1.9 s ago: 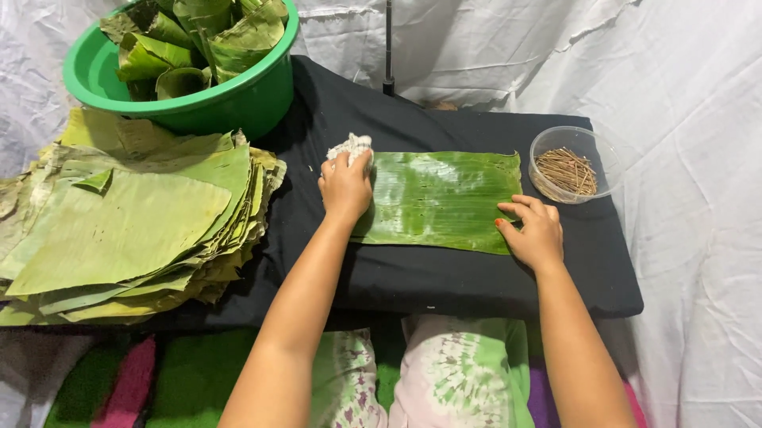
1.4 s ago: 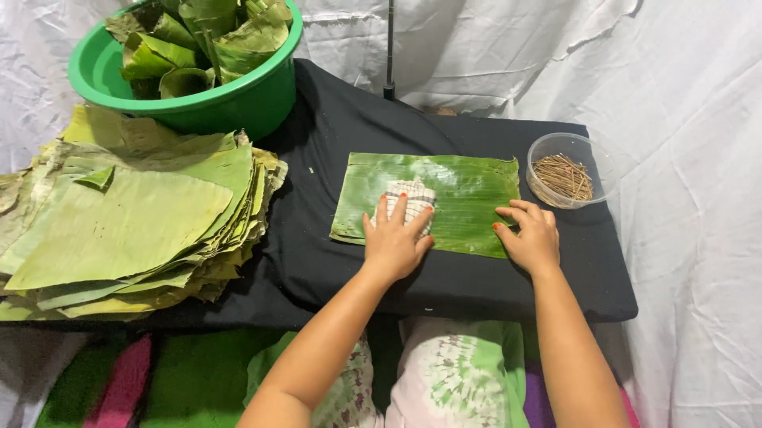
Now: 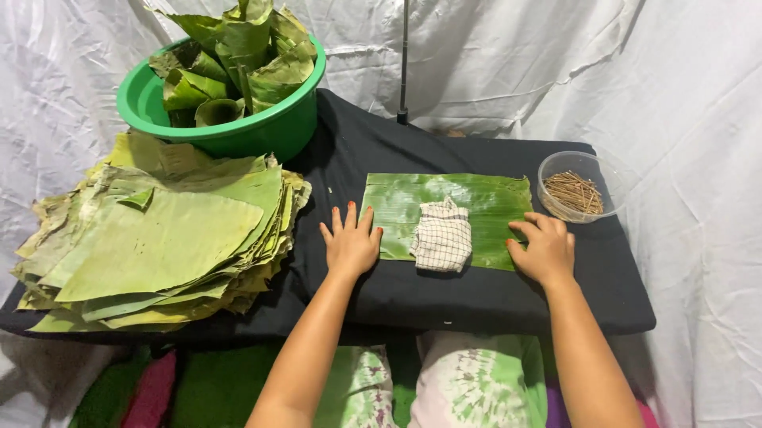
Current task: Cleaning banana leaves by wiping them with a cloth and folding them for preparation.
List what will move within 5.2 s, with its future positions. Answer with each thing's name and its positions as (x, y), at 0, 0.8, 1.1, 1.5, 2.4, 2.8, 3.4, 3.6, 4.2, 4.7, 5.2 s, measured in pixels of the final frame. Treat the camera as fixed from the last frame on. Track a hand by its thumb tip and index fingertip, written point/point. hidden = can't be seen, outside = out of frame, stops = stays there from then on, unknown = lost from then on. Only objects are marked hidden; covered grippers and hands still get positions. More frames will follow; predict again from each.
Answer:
white checkered cloth: (442, 237) (463, 229) (508, 228) (480, 199) (487, 200) (427, 189) (504, 178) (452, 175) (505, 202) (415, 210) (483, 218)
right hand: (512, 243)/(511, 227) (438, 241)/(447, 220) (492, 243)/(494, 226) (474, 219)/(466, 198) (489, 211)/(481, 201) (420, 213)/(418, 193) (489, 189)/(495, 180) (447, 202)/(446, 186) (493, 223)/(498, 206) (410, 230)/(412, 216) (475, 239)/(475, 223)

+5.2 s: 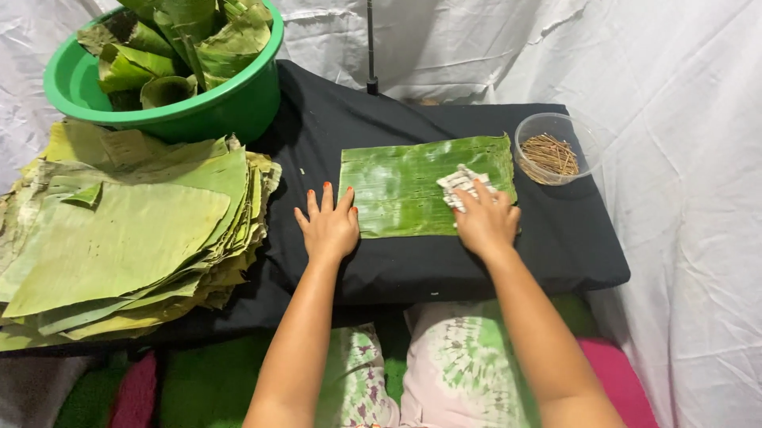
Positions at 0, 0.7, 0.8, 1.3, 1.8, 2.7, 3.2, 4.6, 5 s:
glossy green banana leaf: (426, 188) (426, 188) (426, 188) (426, 188) (426, 188) (411, 199) (429, 205) (418, 215) (417, 217)
white checkered cloth: (466, 189) (535, 200) (545, 201) (554, 204) (563, 216) stops
left hand: (353, 209)/(350, 193) (352, 209)/(351, 192) (351, 209)/(350, 192) (348, 213)/(352, 191) (338, 231)/(343, 225) (320, 229)/(321, 218) (301, 171)/(301, 172) (326, 199)/(319, 190) (339, 199)/(341, 186)
right hand: (458, 211)/(457, 194) (535, 218)/(533, 205) (542, 219)/(543, 207) (538, 220)/(549, 200) (516, 222)/(519, 207) (495, 221)/(493, 216) (525, 182)/(526, 186) (498, 182)/(501, 166) (494, 181)/(498, 166)

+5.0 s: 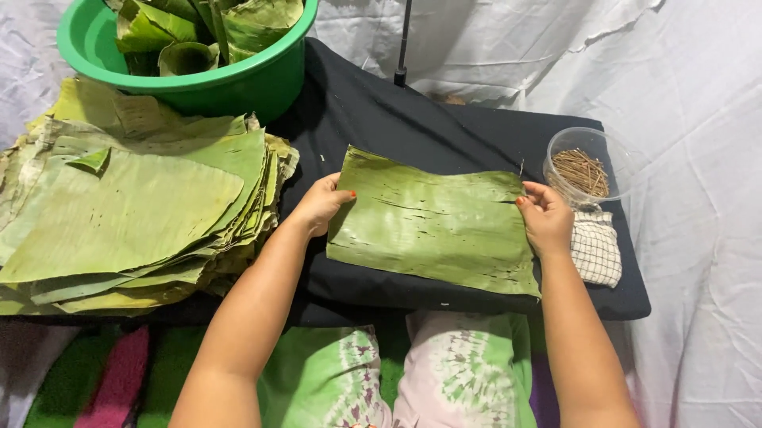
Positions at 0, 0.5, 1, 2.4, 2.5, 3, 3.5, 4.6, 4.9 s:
glossy green banana leaf: (433, 225) (431, 215) (428, 218) (422, 218) (418, 212) (426, 210) (431, 184) (443, 226) (454, 209)
left hand: (355, 196)/(359, 183) (344, 182)/(351, 170) (341, 177)/(345, 164) (352, 193)/(330, 155) (348, 187)/(316, 145) (334, 167)/(321, 146) (429, 206)/(439, 161) (423, 204)/(421, 218) (436, 208)/(440, 211)
right hand: (521, 197)/(527, 182) (511, 195)/(526, 173) (565, 192)/(523, 191) (496, 211)/(501, 200) (492, 215)/(497, 204) (477, 220)/(472, 213) (449, 238)/(460, 221) (496, 215)/(492, 211) (497, 194)/(496, 192)

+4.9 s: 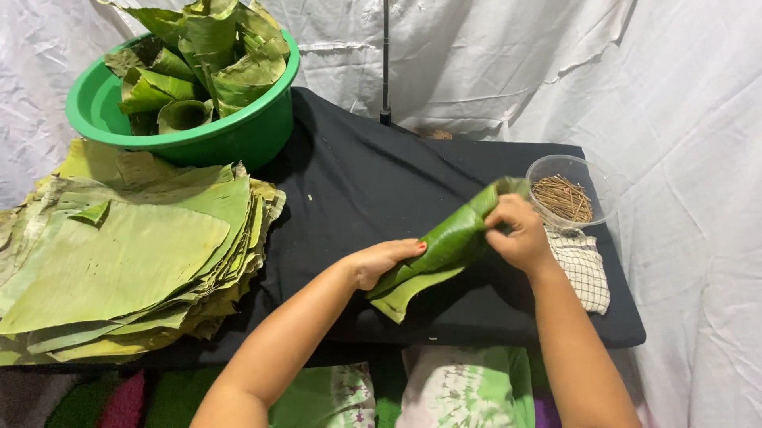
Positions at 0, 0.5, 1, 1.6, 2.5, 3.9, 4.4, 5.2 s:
glossy green banana leaf: (445, 245) (453, 173) (458, 168) (447, 170) (437, 164) (420, 170) (448, 158) (428, 162)
left hand: (427, 245)/(433, 247) (435, 185)/(445, 185) (445, 193)/(447, 189) (446, 197)/(431, 193) (448, 198)/(427, 187) (445, 187)/(430, 177) (456, 216)/(462, 204) (453, 210)/(452, 209)
right hand: (486, 228)/(485, 226) (484, 223)/(479, 205) (476, 220)/(468, 220) (469, 210)/(471, 209) (457, 220)/(476, 199) (452, 223)/(463, 190) (465, 218)/(485, 182) (460, 227)/(464, 196)

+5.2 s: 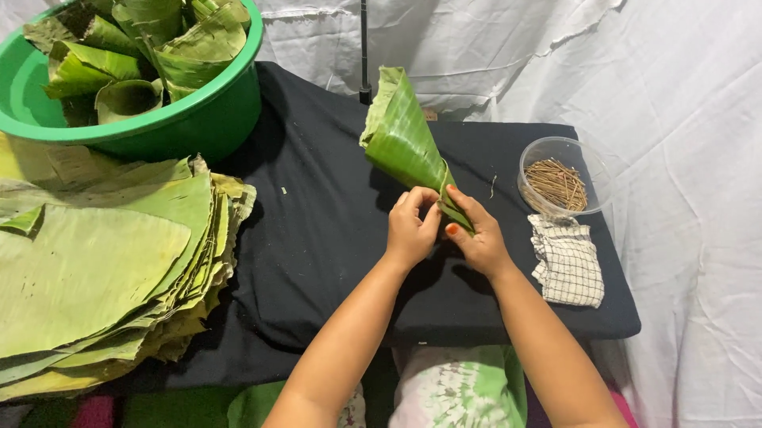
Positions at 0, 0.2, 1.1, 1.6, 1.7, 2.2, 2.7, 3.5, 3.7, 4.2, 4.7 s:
glossy green banana leaf: (412, 150) (413, 153) (409, 163) (469, 161) (486, 152) (478, 164) (442, 147) (431, 141) (429, 141) (422, 148) (416, 154)
left hand: (440, 204)/(439, 203) (433, 199)/(441, 198) (436, 202)/(442, 201) (491, 195)/(494, 195) (509, 193)/(513, 192) (496, 201)/(499, 199) (475, 186)/(478, 183) (480, 192)/(481, 187) (480, 190)/(483, 187) (465, 184)/(471, 181) (461, 185)/(465, 187)
right hand: (448, 223)/(452, 187) (455, 213)/(451, 190) (450, 214)/(454, 185) (582, 179)/(577, 183) (576, 179)/(585, 183) (579, 169)/(577, 173) (492, 207)/(489, 194) (495, 203)/(489, 197) (491, 200)/(490, 194) (484, 200)/(480, 191) (484, 196)/(482, 195)

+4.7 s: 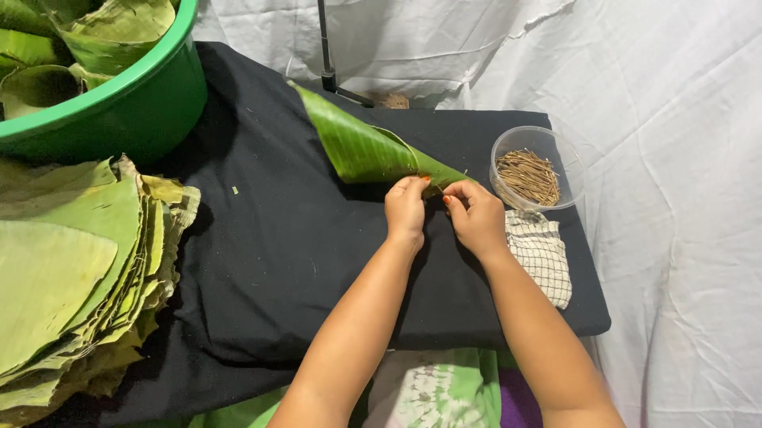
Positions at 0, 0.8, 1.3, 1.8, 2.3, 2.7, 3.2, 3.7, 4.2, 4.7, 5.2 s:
glossy green banana leaf: (375, 150) (375, 157) (370, 151) (357, 167) (360, 157) (374, 146) (392, 140) (406, 131) (409, 129) (473, 122) (469, 123)
left hand: (425, 183)/(429, 185) (432, 180)/(429, 180) (426, 176)/(426, 178) (425, 177)/(417, 182) (427, 176)/(424, 177) (433, 176)/(436, 179) (429, 184)/(436, 183) (412, 164)/(348, 154) (451, 177)/(396, 137) (462, 184)/(433, 142) (436, 173)/(434, 144)
right hand: (448, 195)/(446, 194) (451, 188)/(449, 190) (447, 187)/(445, 188) (443, 189)/(443, 192) (444, 190)/(441, 191) (449, 186)/(458, 184) (469, 180)/(464, 161) (463, 182)/(458, 160) (437, 204)/(440, 169) (472, 184)/(468, 164) (518, 171)/(484, 149)

